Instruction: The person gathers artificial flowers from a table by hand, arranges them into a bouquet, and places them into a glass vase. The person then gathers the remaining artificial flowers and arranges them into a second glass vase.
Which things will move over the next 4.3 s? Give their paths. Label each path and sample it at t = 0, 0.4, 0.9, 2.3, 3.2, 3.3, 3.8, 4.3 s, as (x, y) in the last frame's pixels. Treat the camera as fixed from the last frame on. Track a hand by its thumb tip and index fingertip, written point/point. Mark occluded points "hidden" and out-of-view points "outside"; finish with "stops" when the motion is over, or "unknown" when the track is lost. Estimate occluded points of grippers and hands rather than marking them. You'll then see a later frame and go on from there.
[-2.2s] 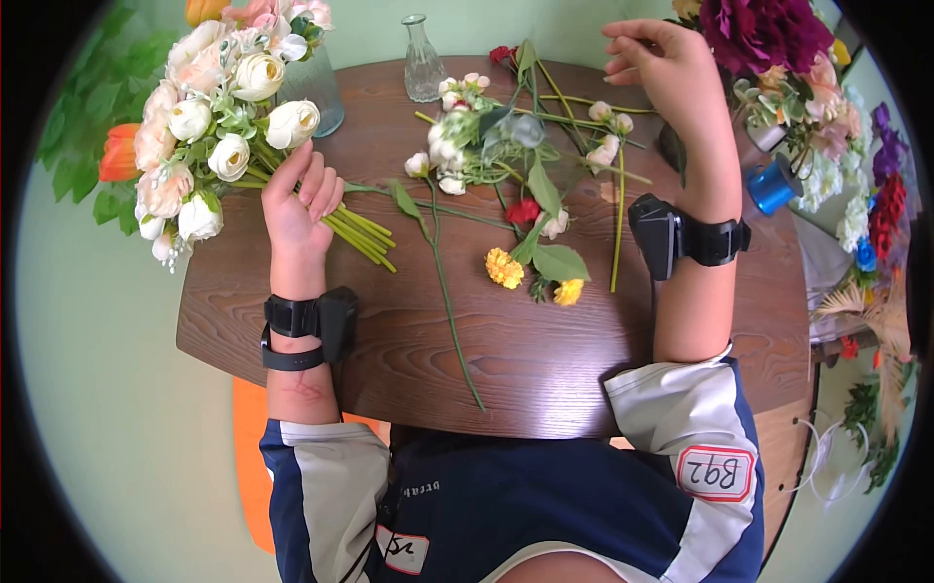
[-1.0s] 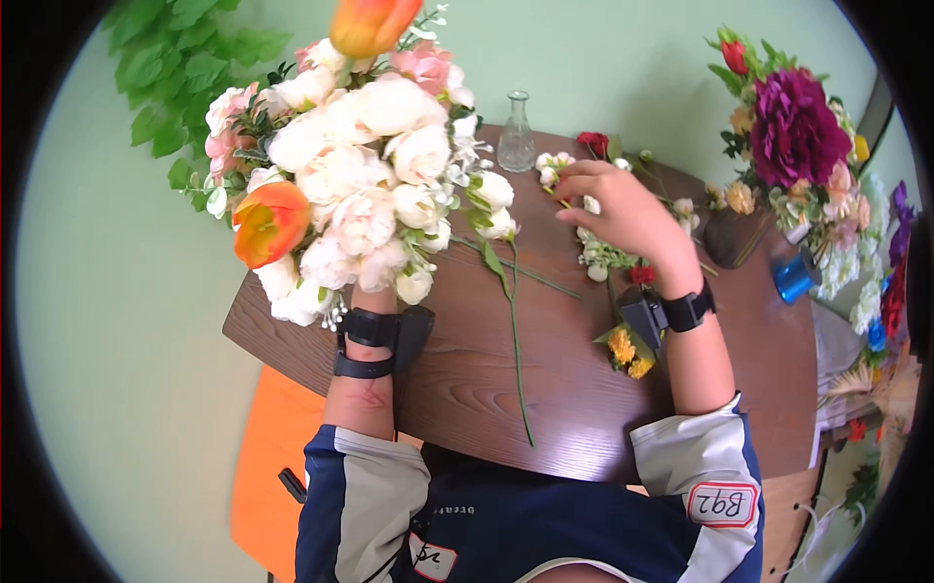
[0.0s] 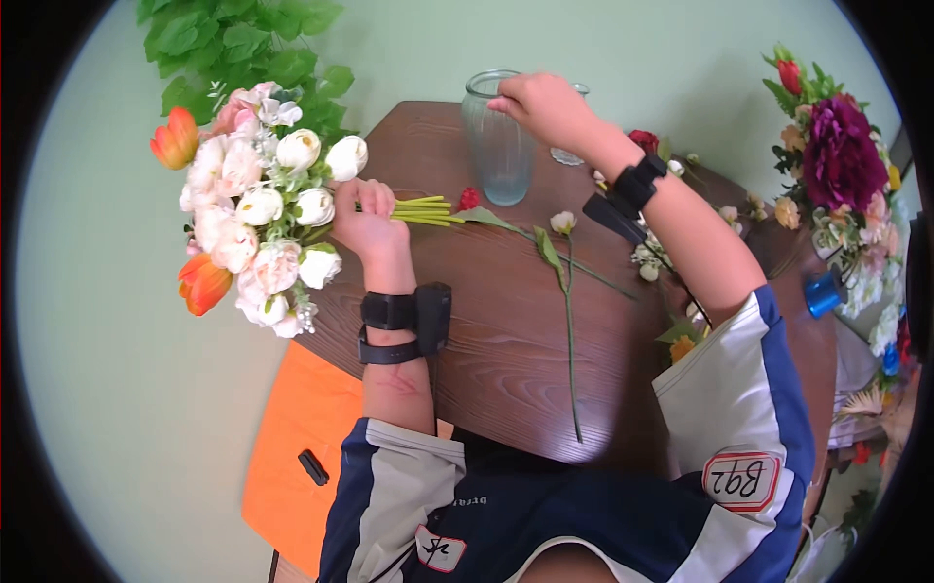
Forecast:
bouquet of white and pink flowers with orange tulips: (266, 207) (193, 175) (407, 14) (566, 173) (630, 174) stops
large bluish glass vase: (498, 138) (598, 224) (661, 243) hidden hidden hidden hidden hidden
red flower with long stem and leaf: (518, 233) (518, 233) (518, 233) (518, 233) (518, 233) (518, 233) (518, 233) (526, 351)
single white bud on long dark green stem: (569, 313) (569, 313) (569, 313) (569, 313) (569, 313) (569, 313) (569, 313) (607, 352)
left hand: (341, 172)/(353, 199) (309, 134)/(309, 188) (625, 31)/(605, 64) (462, 210)/(465, 186) (556, 152)/(509, 91) (577, 138)/(544, 85) (530, 204)/(463, 123) (507, 378)/(510, 359)
right hand: (492, 103)/(513, 100) (596, 216)/(620, 209) (641, 248)/(666, 214) (598, 239)/(582, 225) (777, 182)/(787, 149) (745, 164)/(746, 149) (742, 220)/(794, 175) (648, 329)/(649, 307)

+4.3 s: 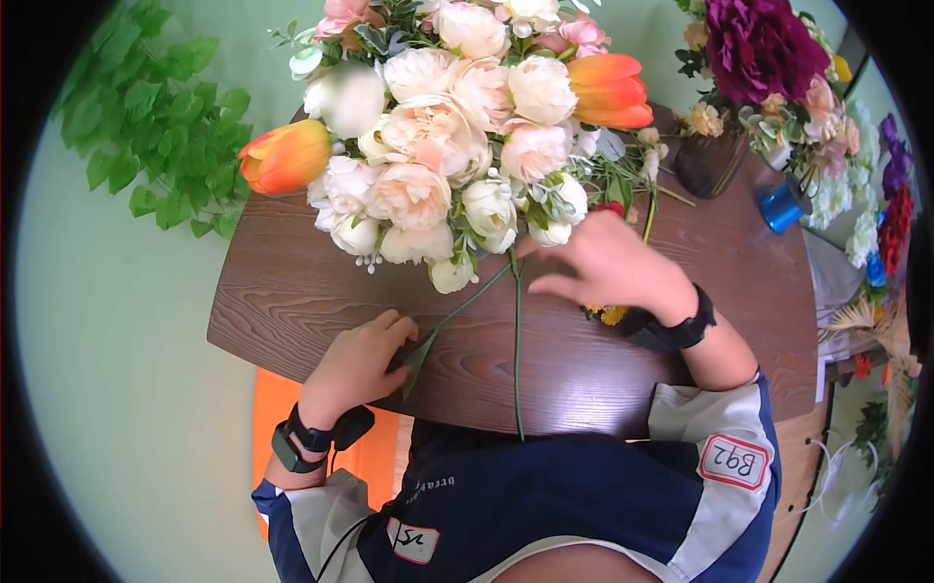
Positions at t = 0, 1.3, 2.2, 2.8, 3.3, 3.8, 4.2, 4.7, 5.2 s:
red flower with long stem and leaf: (438, 326) (402, 292) (415, 272) (394, 279) (402, 286) (102, 275) (69, 220) (95, 205) (182, 129)
red flower with long stem and leaf: (609, 208) (609, 208) (609, 208) (609, 208) (610, 214) (656, 152) (808, 151) (653, 149) (819, 158)
single white bud on long dark green stem: (518, 313) (563, 265) stops
sprig of small white flowers with greenery: (597, 146) (597, 146) (597, 146) (597, 146) (597, 146) (627, 184) (649, 216) (650, 208) (650, 208)
left hand: (411, 360)/(408, 340) (344, 172)/(310, 120) (450, 299)/(446, 289) (384, 250)/(383, 246) (403, 241)/(403, 236) (52, 267)/(51, 262) (78, 225)/(77, 183) (69, 239)/(63, 221) (118, 166)/(126, 138)
right hand: (543, 283)/(539, 258) (707, 47)/(738, 9) (619, 227)/(637, 212) (665, 202)/(651, 192) (626, 205)/(611, 199) (660, 155)/(651, 137) (808, 147)/(807, 118) (677, 132)/(670, 132) (866, 166)/(850, 145)

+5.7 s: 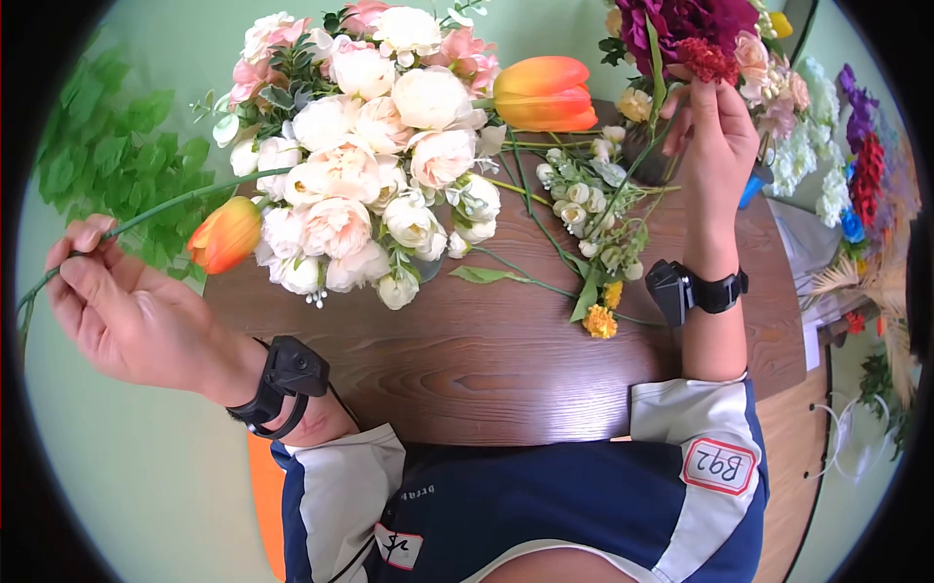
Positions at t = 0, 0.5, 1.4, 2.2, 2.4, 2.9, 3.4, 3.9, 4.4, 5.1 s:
red flower with long stem and leaf: (117, 230) (200, 73) (254, 111) (275, 149) (254, 158) (280, 148) (283, 153) (286, 153) hidden hidden
red flower with long stem and leaf: (674, 87) (659, 93) (645, 84) (644, 53) (764, 135) outside hidden hidden hidden outside
left hand: (72, 262)/(77, 235) (203, 94)/(219, 79) (284, 162)/(264, 160) (275, 213)/(267, 174) (219, 202)/(203, 174) (253, 194)/(234, 170) (269, 207)/(244, 183) (268, 206)/(245, 178) unknown
right hand: (704, 79)/(676, 64) (682, 81)/(658, 70) (649, 90)/(633, 82) (631, 112)/(610, 120) (841, 132)/(825, 97) unknown

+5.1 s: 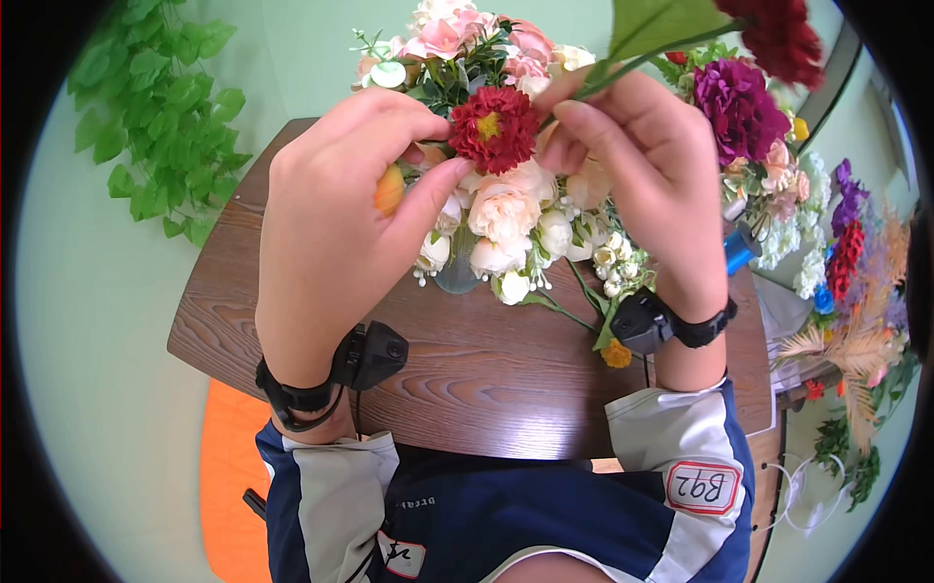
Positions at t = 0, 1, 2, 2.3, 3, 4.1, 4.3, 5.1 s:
red flower with long stem and leaf: (686, 41) (616, 103) (561, 140) stops
red flower with long stem and leaf: hidden hidden hidden hidden (503, 231) (820, 198) (829, 212) (328, 159)
right hand: (574, 116)/(561, 108) (633, 120)/(696, 74) (685, 167)/(673, 180) (555, 203)/(549, 174) (560, 223)/(558, 220) (826, 202)/(822, 190) (833, 222)/(835, 207) (722, 226)/(697, 214)

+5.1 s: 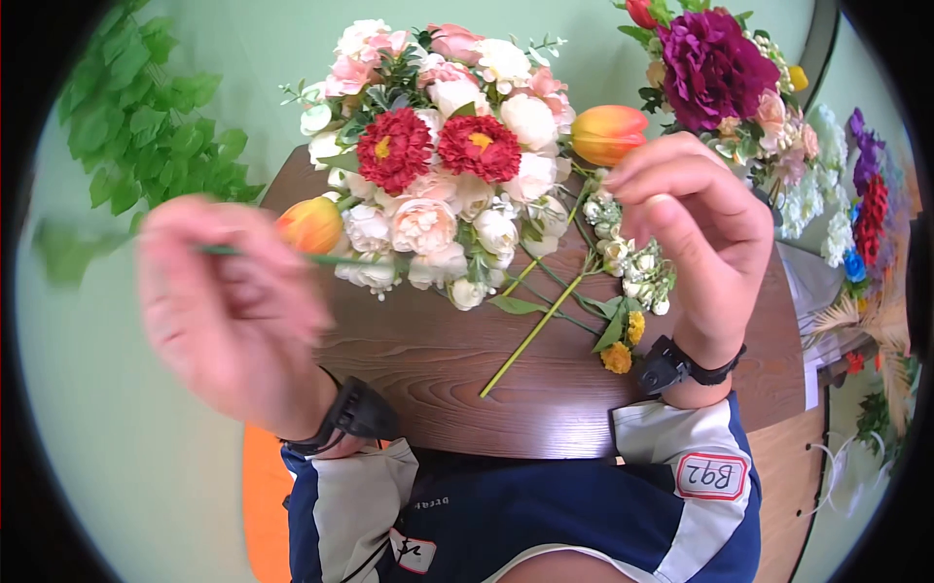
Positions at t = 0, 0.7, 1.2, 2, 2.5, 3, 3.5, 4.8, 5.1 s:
red flower with long stem and leaf: (204, 248) (125, 188) (211, 120) (208, 292) (178, 333) (177, 318) (210, 386) (314, 252) (329, 267)
left hand: (146, 254)/(218, 220) (125, 187)/(158, 154) (300, 157)/(325, 176) (137, 397)/(162, 344) (113, 402)/(143, 382) (118, 443)/(127, 356) (329, 244)/(354, 230) (371, 233)/(324, 170) (378, 238)/(348, 214)
right hand: (657, 204)/(630, 193) (653, 151)/(636, 151) (660, 150)/(647, 151) (663, 158)/(652, 153) (666, 157)/(649, 155) (665, 158)/(648, 158) (650, 167)/(641, 168) stops

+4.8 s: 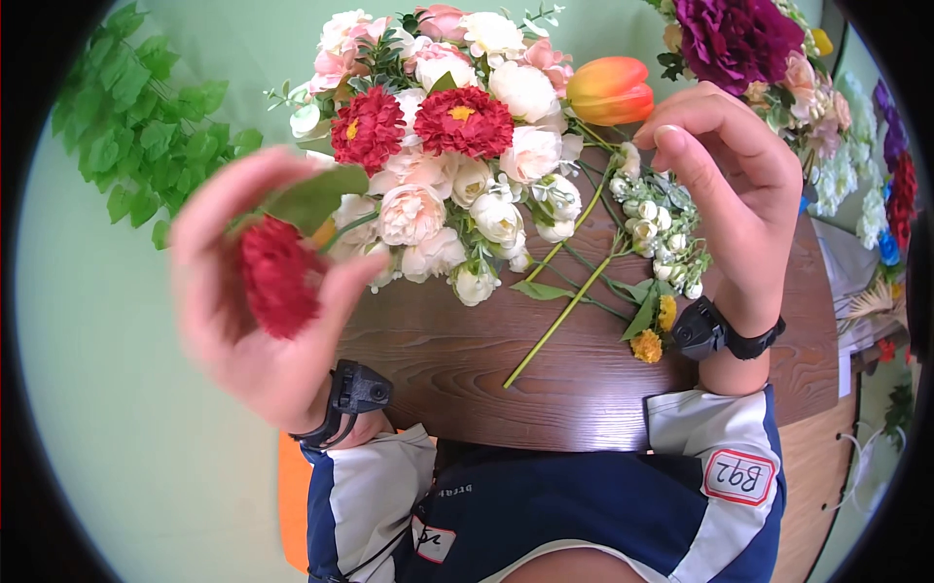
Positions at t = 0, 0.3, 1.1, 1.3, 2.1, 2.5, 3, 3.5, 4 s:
red flower with long stem and leaf: (285, 267) (305, 278) (310, 228) (297, 219) (318, 207) (326, 217) (319, 209) (289, 220) (286, 223)
sprig of small white flowers with greenery: (651, 227) (651, 227) (651, 227) (651, 227) (651, 227) (647, 215) (621, 208) (593, 201) (582, 213)
left hand: (346, 239)/(284, 181) (360, 241)/(315, 222) (380, 186)/(326, 164) (365, 172)/(311, 161) (384, 167)/(311, 121) (358, 174)/(308, 146) (353, 173)/(304, 144) (323, 175)/(280, 154) (324, 176)/(279, 155)
right hand: (668, 139)/(659, 142) (664, 139)/(655, 139) (656, 140)/(652, 141) (662, 133)/(658, 135) (675, 80)/(667, 87) (638, 182)/(650, 165) (620, 177)/(615, 155) (618, 97)/(616, 83) (632, 255)/(641, 225)

